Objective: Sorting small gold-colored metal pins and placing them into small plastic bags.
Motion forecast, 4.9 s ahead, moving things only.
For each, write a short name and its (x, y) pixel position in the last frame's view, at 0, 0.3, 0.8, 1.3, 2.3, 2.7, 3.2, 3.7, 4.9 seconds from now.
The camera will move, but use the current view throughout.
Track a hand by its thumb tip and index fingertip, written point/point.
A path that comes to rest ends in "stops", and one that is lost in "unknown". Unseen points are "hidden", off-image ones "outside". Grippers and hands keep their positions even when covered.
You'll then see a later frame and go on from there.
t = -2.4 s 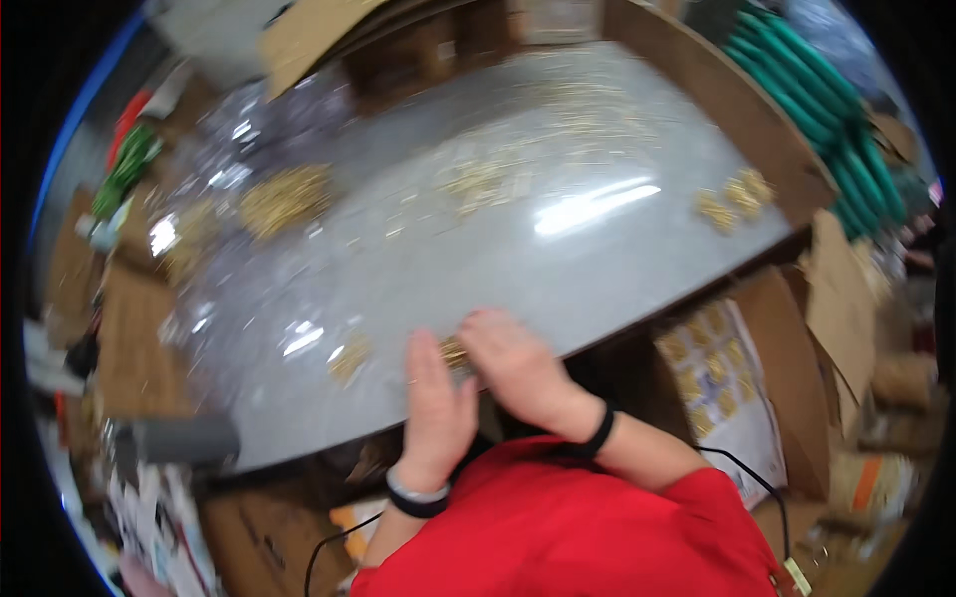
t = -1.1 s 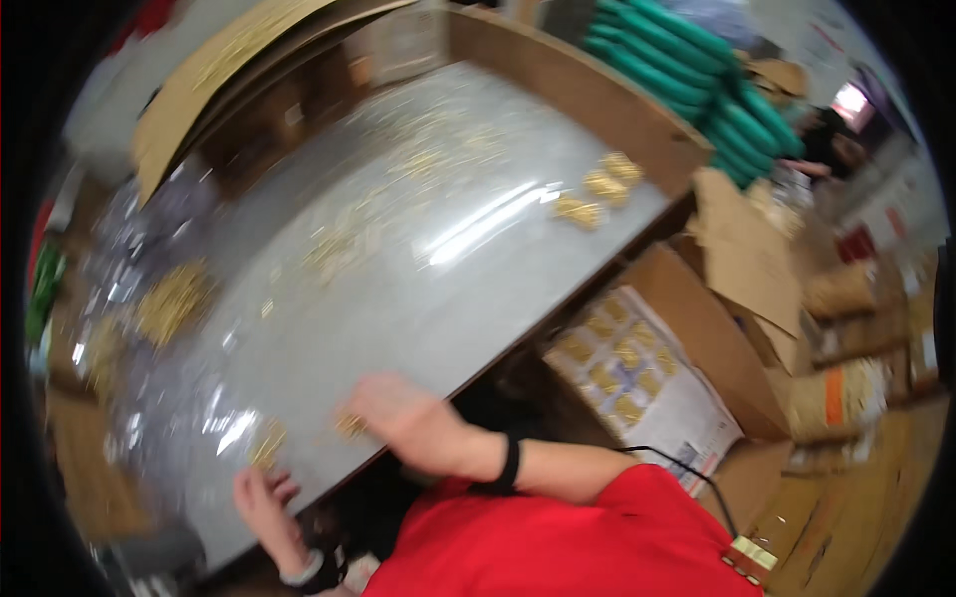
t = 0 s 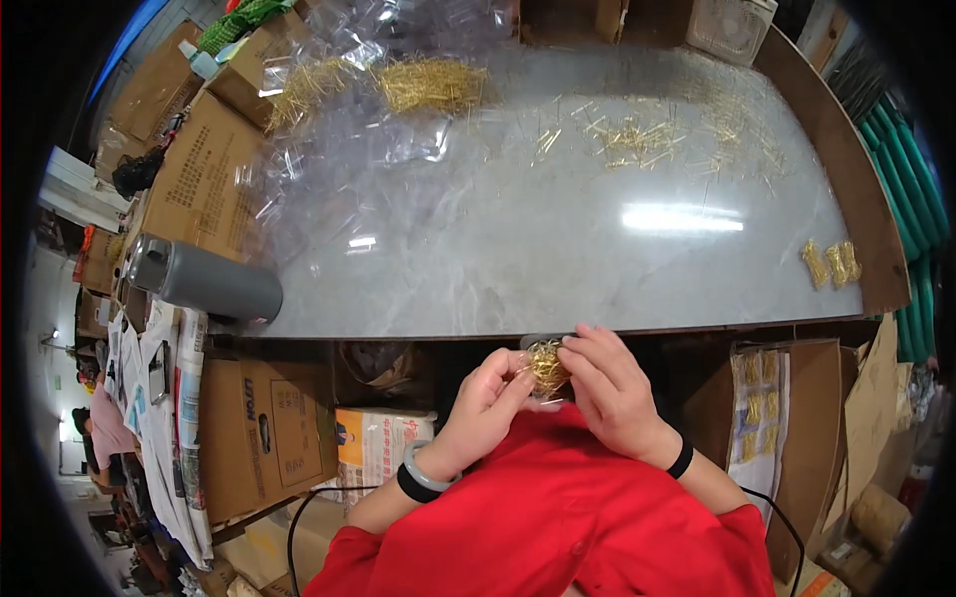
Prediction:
clear plastic pack of gold pins: (544, 372) (567, 290) (582, 293) (591, 295) (589, 286) (595, 291) (596, 291) (595, 291) (590, 298)
left hand: (530, 373)/(535, 378) (542, 300)/(529, 290) (574, 325)/(568, 262) (578, 329)/(576, 267) (589, 317)/(567, 263) (604, 321)/(583, 261) (606, 326)/(582, 265) (599, 327)/(583, 268) (591, 344)/(557, 259)
right hand: (577, 376)/(565, 351) (592, 297)/(585, 270) (588, 335)/(602, 274) (618, 284)/(616, 246) (617, 306)/(613, 282) (612, 256)/(611, 254) (622, 265)/(624, 261) (629, 277)/(636, 271) (586, 300)/(601, 261)

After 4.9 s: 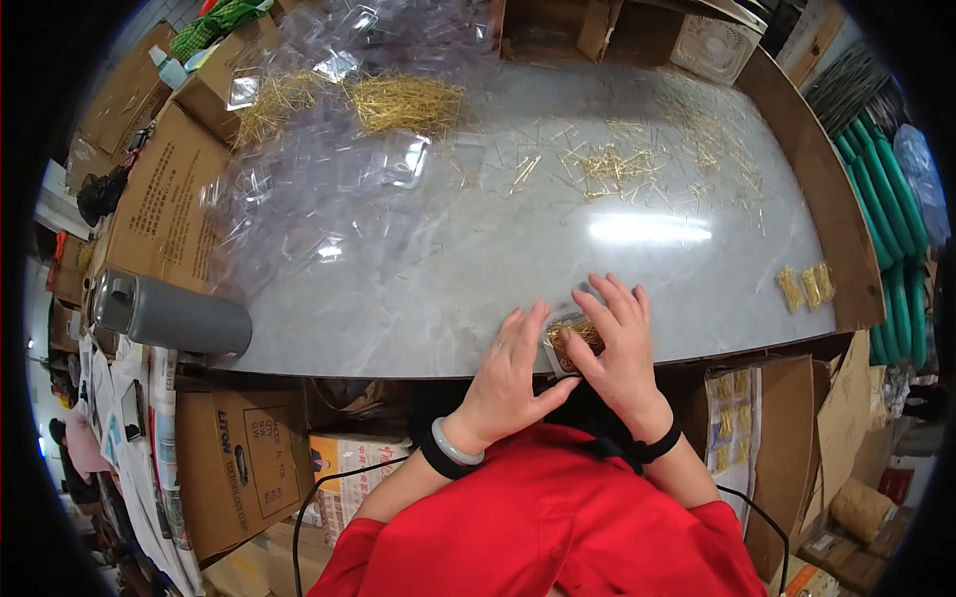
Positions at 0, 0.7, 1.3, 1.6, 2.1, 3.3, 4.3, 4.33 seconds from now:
clear plastic pack of gold pins: (571, 339) (571, 336) (580, 337) (592, 331) stops
left hand: (569, 379)/(538, 298) (564, 373)/(538, 303) (582, 370)/(570, 306) (584, 370)/(574, 302) (585, 363)/(589, 310) stops
right hand: (564, 336)/(580, 295) (566, 330)/(573, 307) (593, 325)/(592, 286) (604, 352)/(621, 295) (608, 338)/(619, 312) (597, 352)/(601, 340) (601, 349)/(608, 335) (602, 347)/(609, 333)

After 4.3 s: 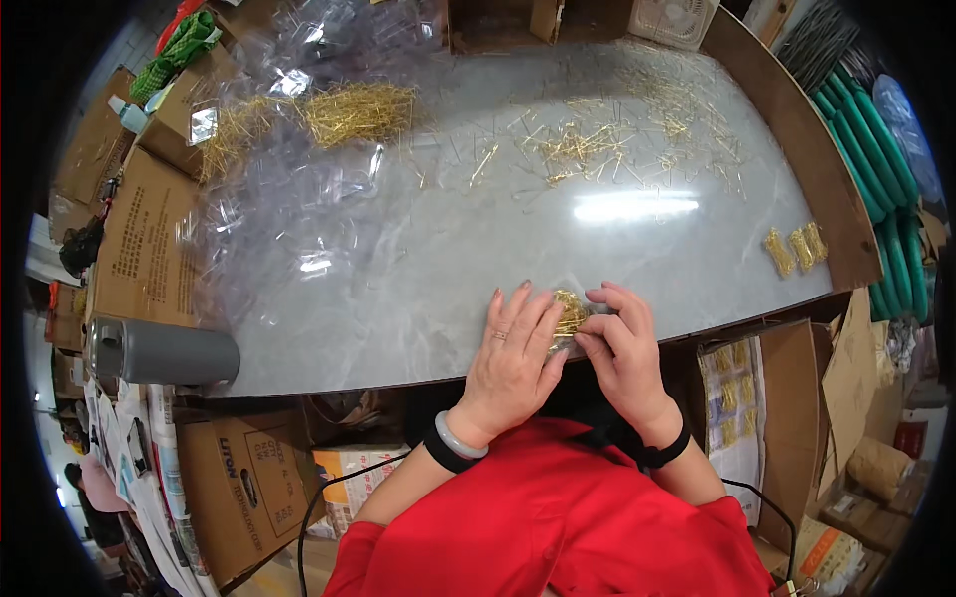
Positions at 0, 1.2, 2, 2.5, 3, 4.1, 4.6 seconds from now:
clear plastic pack of gold pins: (569, 318) (545, 318) (537, 327) (567, 318) (585, 312) (758, 266) (790, 324)
clear plastic pack of gold pins: (780, 254) (780, 254) (780, 254) (780, 254) (780, 254) (777, 251) (809, 309)
left hand: (558, 352)/(558, 302) (541, 368)/(516, 277) (565, 383)/(508, 278) (572, 365)/(553, 295) (566, 369)/(548, 291) (558, 363)/(536, 295) (530, 353)/(509, 290)
right hand: (581, 334)/(586, 320) (537, 338)/(550, 284) (530, 347)/(543, 299) (589, 292)/(582, 258) (621, 287)/(626, 259) (780, 272)/(774, 278) (803, 340)/(798, 342)

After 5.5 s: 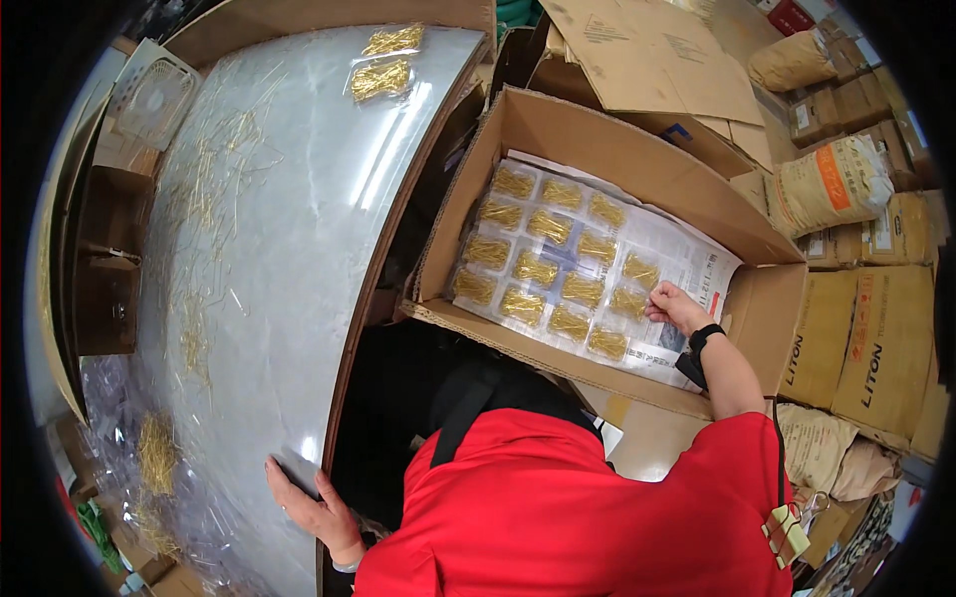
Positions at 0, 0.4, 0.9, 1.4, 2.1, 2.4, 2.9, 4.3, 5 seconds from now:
clear plastic pack of gold pins: (379, 79) (379, 79) (379, 79) (403, 106) (648, 240) (644, 239) (638, 235) (611, 210) hidden
left hand: (313, 472)/(269, 461) (323, 470)/(274, 461) (334, 466)/(283, 459) (335, 464)/(284, 458) (316, 470)/(278, 456) (316, 472)/(279, 459) (317, 470)/(279, 458) (328, 466)/(288, 455) (349, 443)/(298, 434)
right hand: (649, 292)/(651, 297) (653, 290)/(659, 304) (448, 65)/(452, 78) (451, 84)/(458, 98) (669, 239)/(668, 246) (666, 233)/(672, 235) (632, 240)/(645, 218) (622, 220)/(628, 200) (216, 348)/(196, 321)

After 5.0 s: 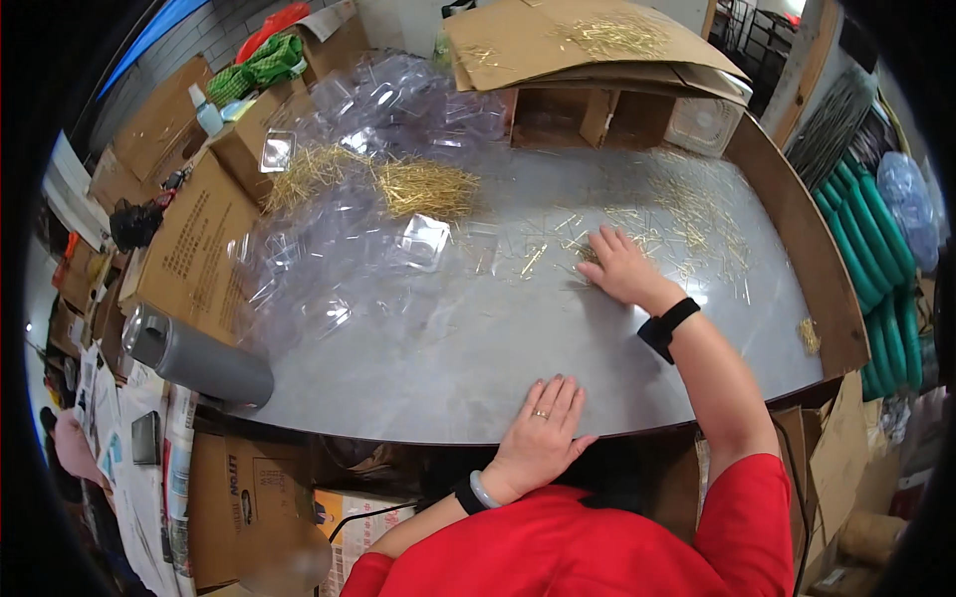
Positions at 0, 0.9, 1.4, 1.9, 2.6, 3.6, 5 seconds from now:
pile of loose gold pins: (600, 251) (588, 342) (602, 331) (594, 343) (564, 378) (545, 390) (556, 399)
left hand: (588, 438)/(578, 391) (540, 437)/(540, 399) (533, 431)/(528, 399) (534, 433)/(529, 402) (530, 427)/(507, 365) (553, 418)/(538, 372) (544, 416)/(547, 373)
right hand: (582, 270)/(589, 237) (565, 403)/(563, 368) (577, 384)/(585, 345) (588, 384)/(596, 356) (593, 395)/(599, 367) (539, 377)/(542, 334) (564, 417)/(566, 371)

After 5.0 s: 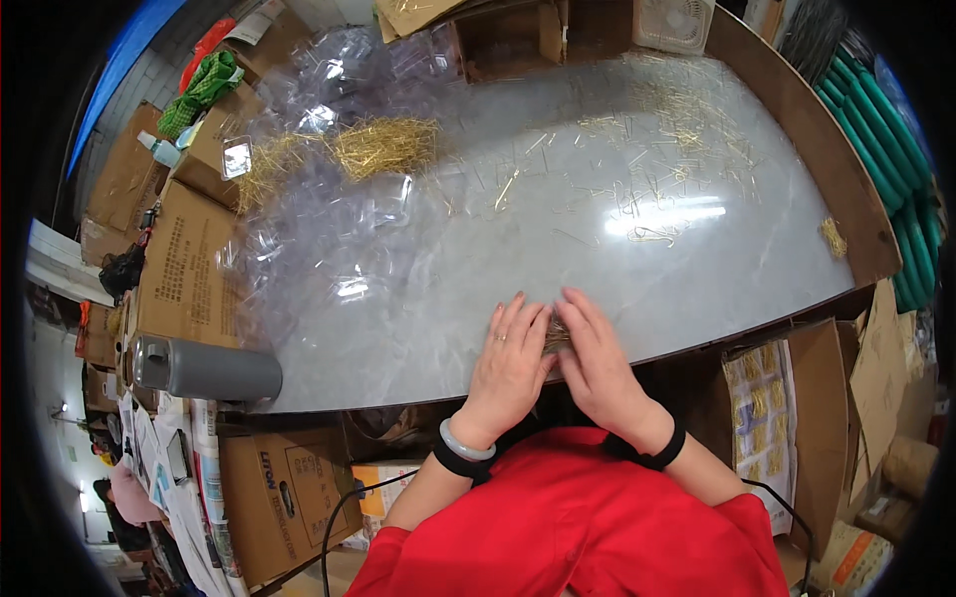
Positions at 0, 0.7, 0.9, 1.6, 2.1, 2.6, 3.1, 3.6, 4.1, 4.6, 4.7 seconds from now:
pile of loose gold pins: (556, 334) (552, 343) (552, 342) (539, 334) (541, 334) (542, 335) (548, 341) (570, 335) (591, 327) (574, 327) (572, 328)
left hand: (551, 355)/(545, 307) (553, 361)/(542, 307) (551, 367)/(528, 296) (531, 356)/(523, 302) (534, 351)/(529, 305) (525, 345)/(520, 331) (531, 353)/(528, 326) (558, 366)/(553, 297) (576, 348)/(578, 302) (562, 344)/(562, 304) (563, 344)/(559, 302)
right hand: (570, 354)/(561, 302) (573, 355)/(549, 307) (577, 354)/(546, 295) (559, 349)/(546, 318) (557, 354)/(546, 315) (561, 359)/(548, 326) (559, 361)/(547, 316) (580, 368)/(567, 294) (603, 345)/(602, 296) (588, 354)/(598, 285) (608, 353)/(616, 305)

